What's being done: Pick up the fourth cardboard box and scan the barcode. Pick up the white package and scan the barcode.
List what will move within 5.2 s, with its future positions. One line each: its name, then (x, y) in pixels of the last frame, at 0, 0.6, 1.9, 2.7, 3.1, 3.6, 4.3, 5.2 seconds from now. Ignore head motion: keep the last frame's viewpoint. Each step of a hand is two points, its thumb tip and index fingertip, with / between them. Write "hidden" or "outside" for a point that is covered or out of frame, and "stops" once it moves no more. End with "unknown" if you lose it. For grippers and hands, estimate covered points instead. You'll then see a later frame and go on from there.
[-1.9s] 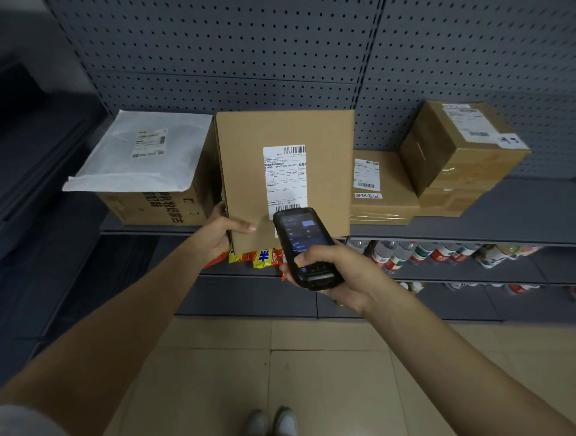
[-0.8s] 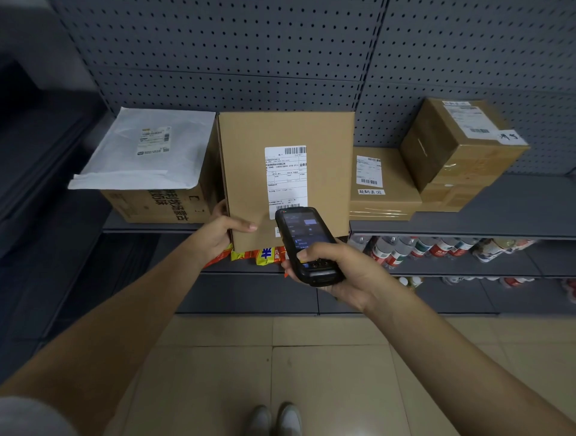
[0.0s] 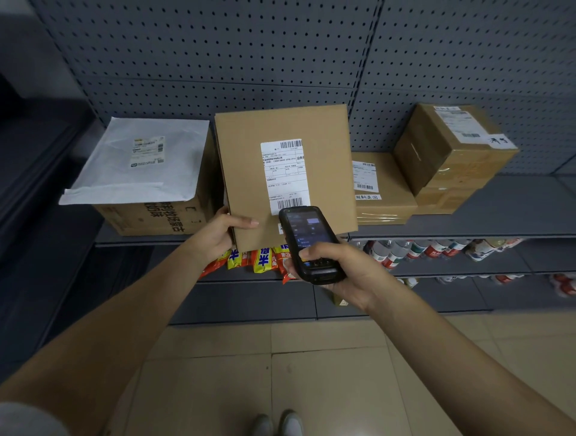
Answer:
flat plain cardboard box: (285, 175) (355, 155) (379, 157) stops
white box package: hidden (257, 180) (257, 180) (260, 186) (263, 189) (266, 201) (272, 192) (273, 112)
black handheld barcode scanner: (311, 244) (388, 195) (413, 176) (297, 187) (298, 198) (309, 214) (318, 209) (309, 148)
left hand: (261, 224)/(254, 202) (328, 167)/(325, 169) (346, 160)/(339, 168) (243, 190)/(223, 183) (245, 196)/(242, 196) (248, 215)/(250, 221) (259, 207)/(256, 212) (265, 165)/(243, 132)
right hand: (299, 257)/(290, 240) (368, 205)/(380, 187) (401, 181)/(401, 172) (286, 198)/(290, 184) (289, 210)/(290, 197) (302, 230)/(298, 211) (309, 221)/(308, 206) (299, 156)/(284, 159)

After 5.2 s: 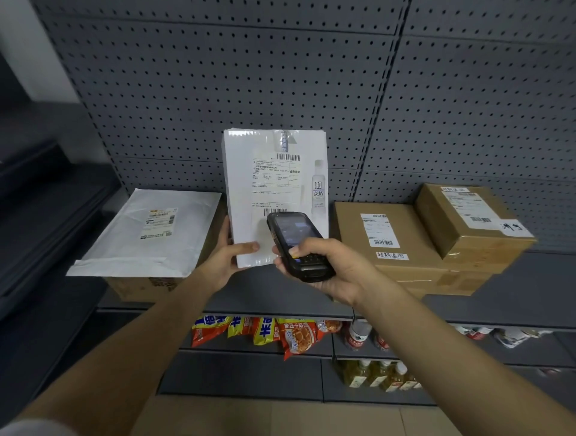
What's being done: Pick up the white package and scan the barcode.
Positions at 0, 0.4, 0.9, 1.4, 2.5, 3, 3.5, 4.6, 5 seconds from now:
white box package: (277, 193) (279, 197) (278, 201) (271, 201) (271, 192) (308, 184) (369, 207) (394, 220) (404, 216)
black handheld barcode scanner: (300, 245) (301, 247) (301, 250) (296, 246) (287, 240) (347, 210) (433, 220) (409, 215) (283, 215)
left hand: (262, 249)/(246, 213) (263, 250)/(248, 216) (260, 253)/(244, 219) (255, 251)/(240, 216) (249, 237)/(241, 209) (282, 212)/(289, 209) (368, 209)/(361, 214) (366, 220)/(347, 222) (241, 218)/(244, 222)
right hand: (288, 257)/(277, 251) (288, 259)/(277, 253) (290, 261)/(276, 255) (286, 255)/(272, 253) (277, 249)/(267, 246) (324, 227)/(340, 206) (412, 228)/(425, 212) (391, 231)/(405, 208) (266, 231)/(278, 211)

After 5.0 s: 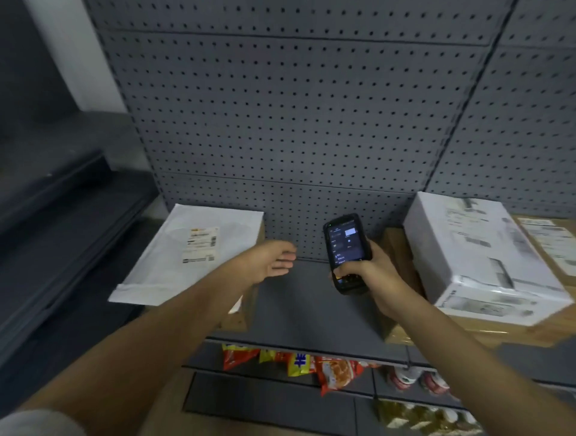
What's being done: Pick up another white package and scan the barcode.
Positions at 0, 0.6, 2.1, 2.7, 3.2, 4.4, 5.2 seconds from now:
white padded mailer: (196, 253) (209, 257) (297, 263) (297, 269) (293, 267) (285, 258) (281, 257)
black handheld barcode scanner: (348, 253) (237, 274) (314, 416) outside (302, 433) (279, 403) (274, 398)
left hand: (294, 249)/(297, 252) (158, 260)/(144, 243) (238, 314)/(235, 302) (234, 324)/(231, 307) (230, 319)/(229, 303) (224, 306)/(223, 289) (219, 303)/(218, 288)
right hand: (331, 272)/(340, 245) (216, 283)/(231, 272) outside/(278, 401) outside/(275, 411) outside/(266, 405) outside/(250, 380) outside/(250, 369)

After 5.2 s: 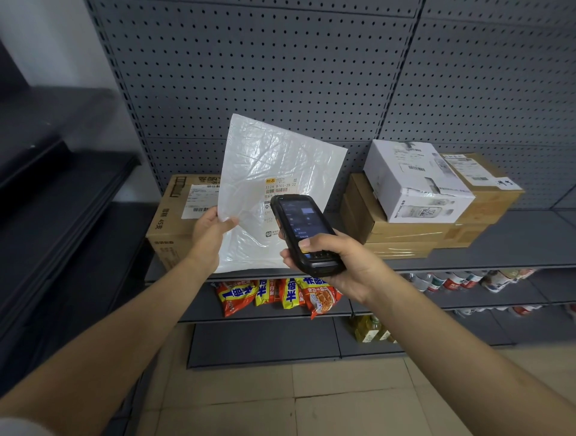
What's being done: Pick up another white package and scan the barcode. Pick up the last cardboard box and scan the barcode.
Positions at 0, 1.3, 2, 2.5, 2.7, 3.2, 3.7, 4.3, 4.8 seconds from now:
white padded mailer: (275, 192) (411, 151) (404, 179) (416, 170) stops
printed cardboard carton: (187, 216) (187, 216) (187, 216) (187, 216) (187, 216) (212, 227) (227, 223) (298, 245) (301, 249)
black handheld barcode scanner: (307, 234) (493, 169) (476, 165) (398, 150) (334, 165) (243, 212) (253, 218) (348, 255) (357, 271)
left hand: (240, 221)/(237, 209) (393, 153)/(397, 148) (385, 165)/(385, 166) (310, 170)/(306, 170) (255, 187)/(254, 188) (169, 209)/(160, 211) (200, 224)/(185, 216) (281, 261)/(256, 244) (288, 287)/(260, 264)
right hand: (300, 249)/(285, 232) (481, 174)/(472, 164) (466, 168)/(460, 163) (388, 159)/(385, 149) (326, 173)/(322, 164) (231, 219)/(231, 217) (238, 226)/(248, 217) (338, 265)/(339, 247) (346, 285)/(351, 261)

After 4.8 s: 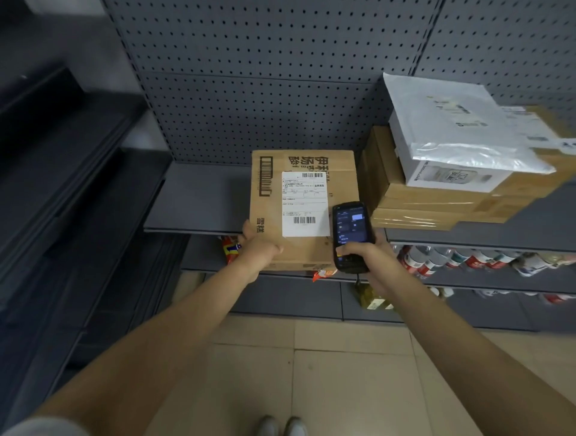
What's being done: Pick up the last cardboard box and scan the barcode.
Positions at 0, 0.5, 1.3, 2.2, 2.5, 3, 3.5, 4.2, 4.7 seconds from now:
printed cardboard carton: (304, 209) (305, 210) (306, 212) (306, 209) (301, 205) (308, 180) (325, 162) (330, 161) (324, 156)
black handheld barcode scanner: (352, 236) (331, 270) (313, 278) (319, 269) (336, 243) (347, 210) (364, 185) (360, 189) (369, 165)
left hand: (278, 247)/(251, 219) (278, 250)/(255, 240) (279, 253)/(254, 243) (279, 244)/(258, 238) (275, 223)/(261, 222) (279, 189)/(273, 185) (299, 172)/(295, 166) (303, 171)/(295, 171) (299, 142)/(303, 131)
right hand: (337, 251)/(347, 225) (314, 282)/(308, 261) (295, 286)/(290, 274) (298, 283)/(300, 260) (317, 265)/(332, 234) (331, 227)/(345, 201) (352, 203)/(363, 180) (343, 201)/(356, 184) (351, 176)/(362, 159)

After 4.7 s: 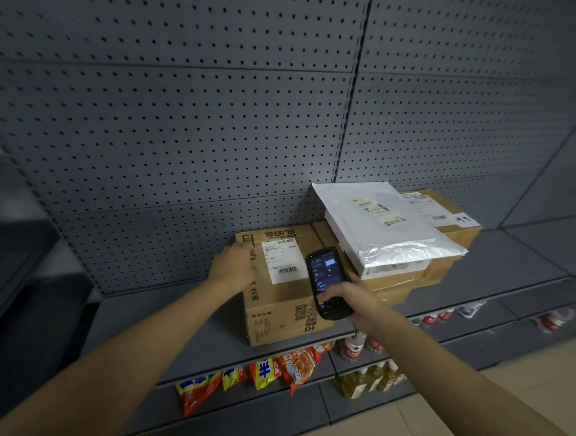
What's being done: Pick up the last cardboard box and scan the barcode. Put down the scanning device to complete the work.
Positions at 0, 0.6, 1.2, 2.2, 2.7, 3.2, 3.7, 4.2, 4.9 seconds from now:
printed cardboard carton: (284, 279) (307, 296) hidden hidden hidden hidden hidden hidden hidden
black handheld barcode scanner: (329, 283) (481, 252) outside outside outside outside outside outside outside
left hand: (254, 267)/(256, 253) (403, 216)/(406, 200) outside outside outside outside outside outside outside
right hand: (317, 300)/(320, 275) (464, 269)/(462, 241) outside outside outside outside outside outside outside

